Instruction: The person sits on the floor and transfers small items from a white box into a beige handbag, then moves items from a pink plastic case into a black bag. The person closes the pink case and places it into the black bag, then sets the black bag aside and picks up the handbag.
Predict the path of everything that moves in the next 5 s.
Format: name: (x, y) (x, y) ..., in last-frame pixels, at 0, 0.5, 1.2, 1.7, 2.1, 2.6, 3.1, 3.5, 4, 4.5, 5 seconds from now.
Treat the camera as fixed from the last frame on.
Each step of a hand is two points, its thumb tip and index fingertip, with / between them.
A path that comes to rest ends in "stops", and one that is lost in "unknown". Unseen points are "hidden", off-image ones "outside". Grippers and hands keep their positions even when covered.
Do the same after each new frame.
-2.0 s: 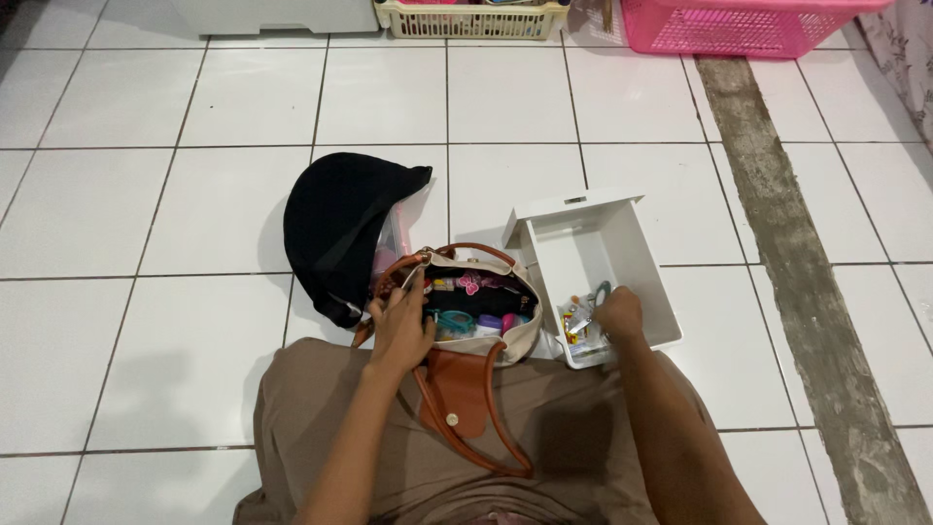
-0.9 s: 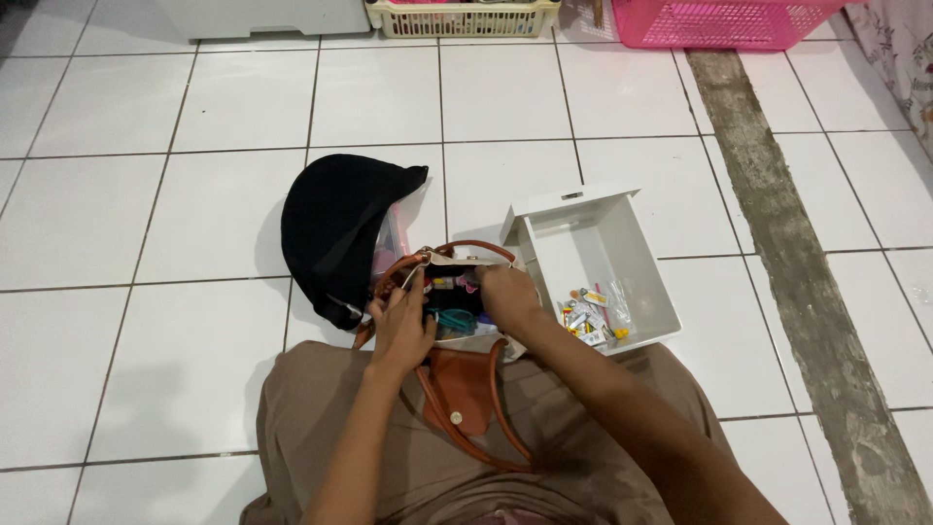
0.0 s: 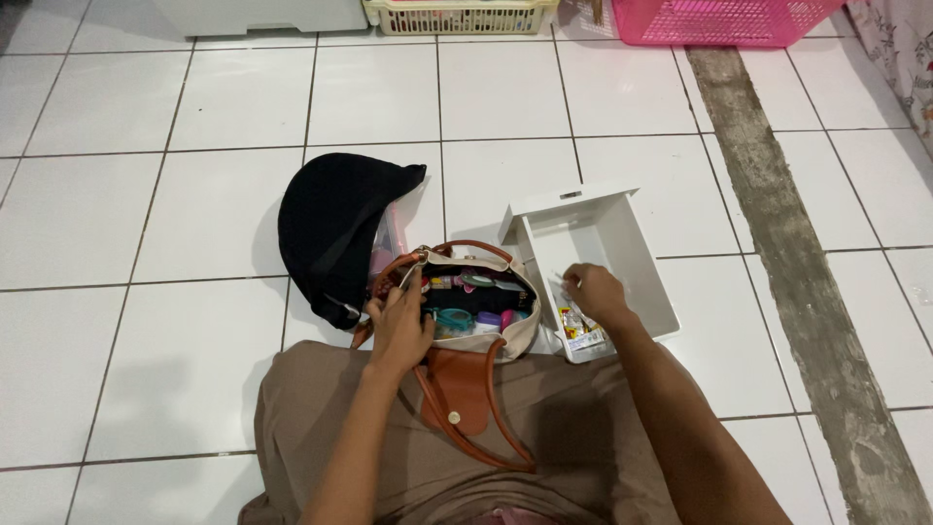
silver blister pack: (581, 312) (581, 312) (581, 312) (581, 312) (573, 296) (564, 278) (470, 275) (438, 289) (451, 284) stops
yellow and silver sachet: (582, 334) (582, 334) (582, 334) (582, 334) (582, 334) (582, 334) (582, 334) (582, 334) (572, 322) (573, 318) (572, 311)
right hand: (566, 285)/(567, 281) (461, 299)/(449, 288) (581, 293)/(584, 280) (594, 297)/(596, 293) (572, 314)/(576, 308) (573, 280)/(577, 272) (482, 278)/(479, 271) (457, 290)/(440, 278) (574, 333)/(570, 304) (583, 330)/(576, 310) (579, 314)/(570, 299)

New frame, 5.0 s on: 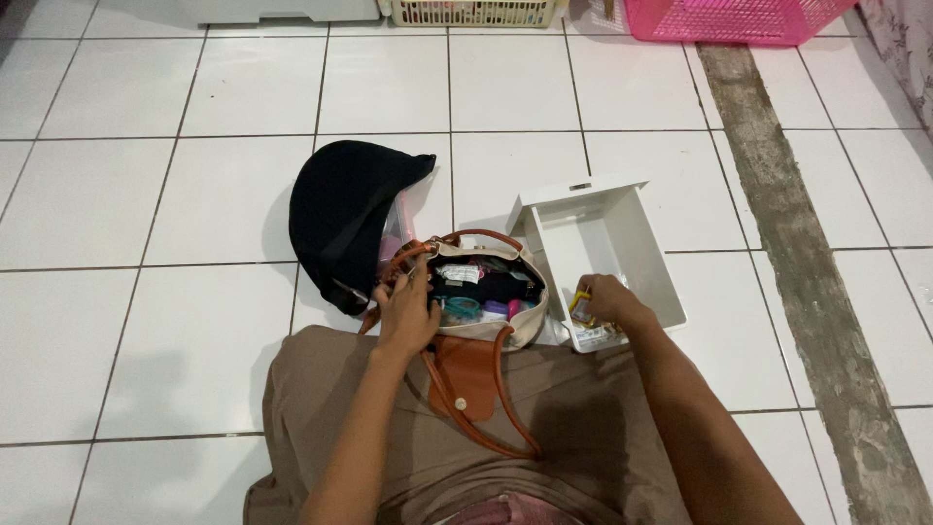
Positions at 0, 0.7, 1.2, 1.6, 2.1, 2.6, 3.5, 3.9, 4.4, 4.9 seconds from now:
yellow and silver sachet: (580, 302) (507, 284) (444, 268) (444, 268) (444, 268) (444, 268) (444, 268) (444, 268) hidden hidden
small yellow trinket: hidden hidden (608, 318) (598, 292) (585, 258) (558, 261) (494, 267) stops
clear zip bag with red strip: (617, 298) (617, 298) (617, 298) (617, 298) (617, 298) (617, 298) (611, 286) (581, 256) (490, 265) hidden
left hand: (434, 308)/(418, 254) (429, 311)/(420, 276) (431, 313)/(430, 269) stops
right hand: (587, 306)/(579, 291) (444, 283)/(435, 273) (508, 242)/(500, 236) (577, 320)/(569, 305) (575, 268)/(578, 251) (483, 283)/(472, 273) (598, 301)/(604, 289) (585, 258)/(586, 256) (510, 284)/(502, 274) (525, 273)/(525, 273)

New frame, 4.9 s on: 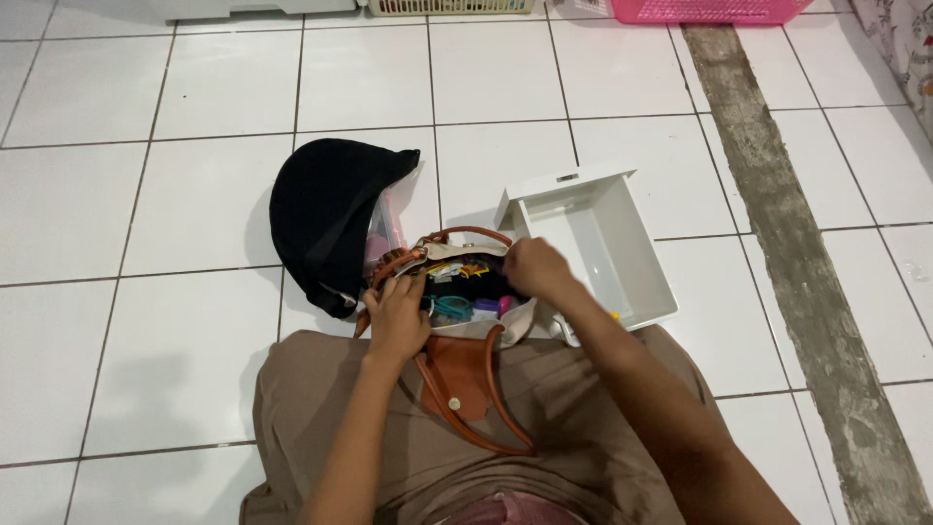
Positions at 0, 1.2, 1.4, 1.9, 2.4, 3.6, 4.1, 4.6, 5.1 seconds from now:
small white packet: hidden (545, 271) (497, 256) (458, 266) (449, 269) hidden hidden hidden hidden
small orange spoon: (568, 298) (568, 298) (568, 298) (568, 298) (568, 298) (523, 254) (466, 266) hidden hidden
right hand: (514, 271)/(513, 270) (555, 245)/(555, 238) (515, 234)/(514, 227) (482, 269)/(486, 268) (570, 293)/(575, 278) (537, 240)/(536, 240) (485, 265)/(483, 251) (559, 273)/(559, 261) (569, 316)/(578, 304)

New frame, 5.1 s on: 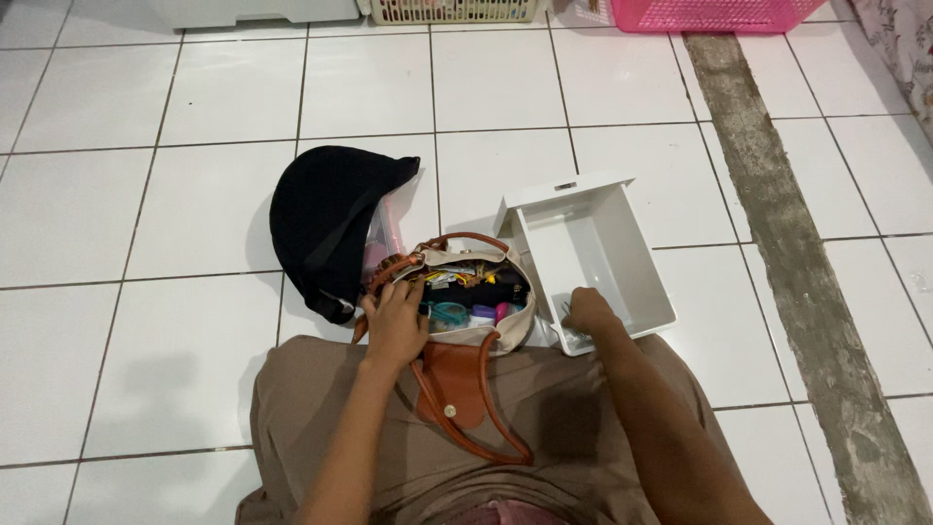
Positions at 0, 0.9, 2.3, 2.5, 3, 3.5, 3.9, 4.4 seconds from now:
metal tweezers: (567, 311) (435, 272) hidden hidden hidden hidden hidden hidden
thin metal pin: hidden hidden (529, 253) (483, 261) hidden hidden hidden hidden
left hand: (422, 320)/(418, 277) (424, 319)/(421, 280) (426, 319)/(423, 279) (425, 320)/(422, 279) (449, 342)/(438, 298) (428, 376)/(469, 347) (444, 353)/(461, 331) (443, 263)/(455, 239)
right hand: (567, 324)/(577, 312) (459, 277)/(449, 267) (534, 245)/(540, 243) (490, 259)/(494, 253) (470, 331)/(491, 342) (486, 331)/(498, 337) (500, 332)/(492, 325) (473, 312)/(468, 300)

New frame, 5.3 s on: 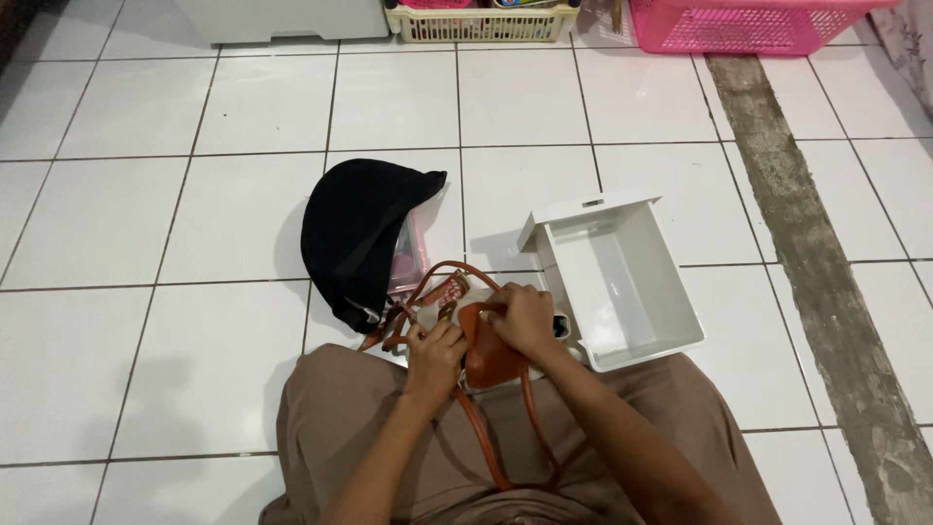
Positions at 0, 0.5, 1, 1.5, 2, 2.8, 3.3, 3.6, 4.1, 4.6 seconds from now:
beige handbag with brown handles: (484, 332) (481, 337) (480, 338) (481, 344) (481, 377) (558, 344) (657, 308) (643, 298) (617, 258) (602, 206)
white plastic drawer box: (615, 281) (615, 281) (615, 281) (615, 281) (615, 281) (615, 281) (615, 281) (615, 281) (600, 268) (587, 225)
left hand: (459, 347)/(465, 347) (451, 341)/(458, 339) (435, 346)/(452, 331) (476, 348)/(453, 323) (421, 279)/(420, 255) (486, 295)/(457, 313) (646, 305)/(567, 269) (628, 325)/(567, 277) (597, 295)/(564, 258) (578, 234)/(549, 207)
right hand: (485, 318)/(490, 308) (482, 321)/(491, 311) (492, 310)/(494, 271) (502, 348)/(511, 311) (458, 246)/(474, 262) (813, 65)/(760, 100) outside/(863, 184) (781, 207)/(742, 239) (666, 241)/(674, 250) (642, 197)/(682, 195)

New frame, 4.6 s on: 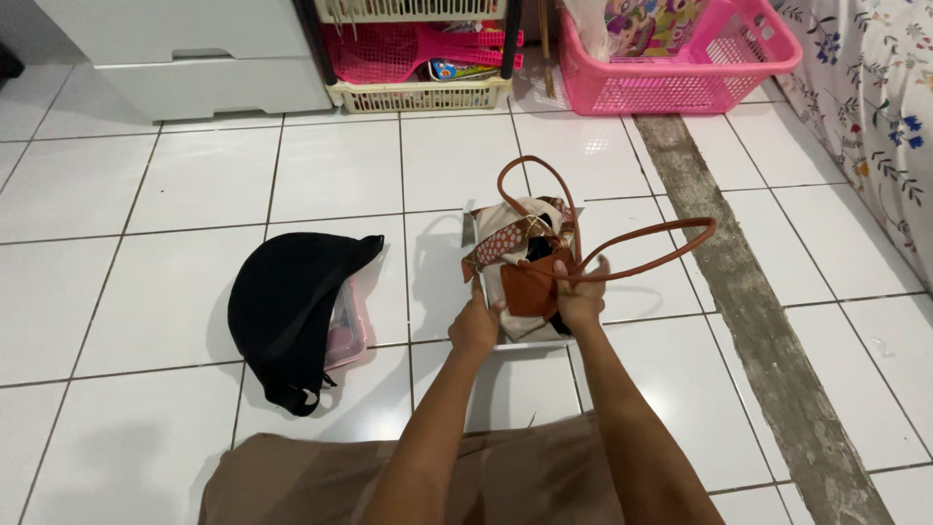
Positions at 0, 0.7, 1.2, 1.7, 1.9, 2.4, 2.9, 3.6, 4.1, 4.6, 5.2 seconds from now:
black shoulder bag: (286, 309) (291, 305) (332, 298) (405, 316) (406, 313) (307, 333) (228, 383) stops
pink plastic case with clear lid: (344, 324) (344, 324) (373, 330) (437, 357) (434, 353) (415, 335) (381, 357) (389, 362) (389, 360) (393, 354) (401, 346)
left hand: (503, 303)/(474, 276) (315, 322)/(268, 302) (329, 346)/(294, 319) (395, 385)/(376, 352) (361, 371)/(353, 356) (281, 388)/(285, 384) (313, 363)/(292, 338) (336, 360)/(332, 356) (346, 313)/(315, 297) (383, 366)/(335, 344) (335, 354)/(327, 338)
right hand: (559, 264)/(598, 260) (374, 341)/(379, 332) (379, 354)/(382, 341) (426, 368)/(438, 338) (438, 378)/(450, 351) (369, 393)/(421, 333) (422, 395)/(377, 336) (425, 340)/(450, 337) (426, 299)/(449, 285) (442, 361)/(442, 320) (342, 387)/(335, 376)

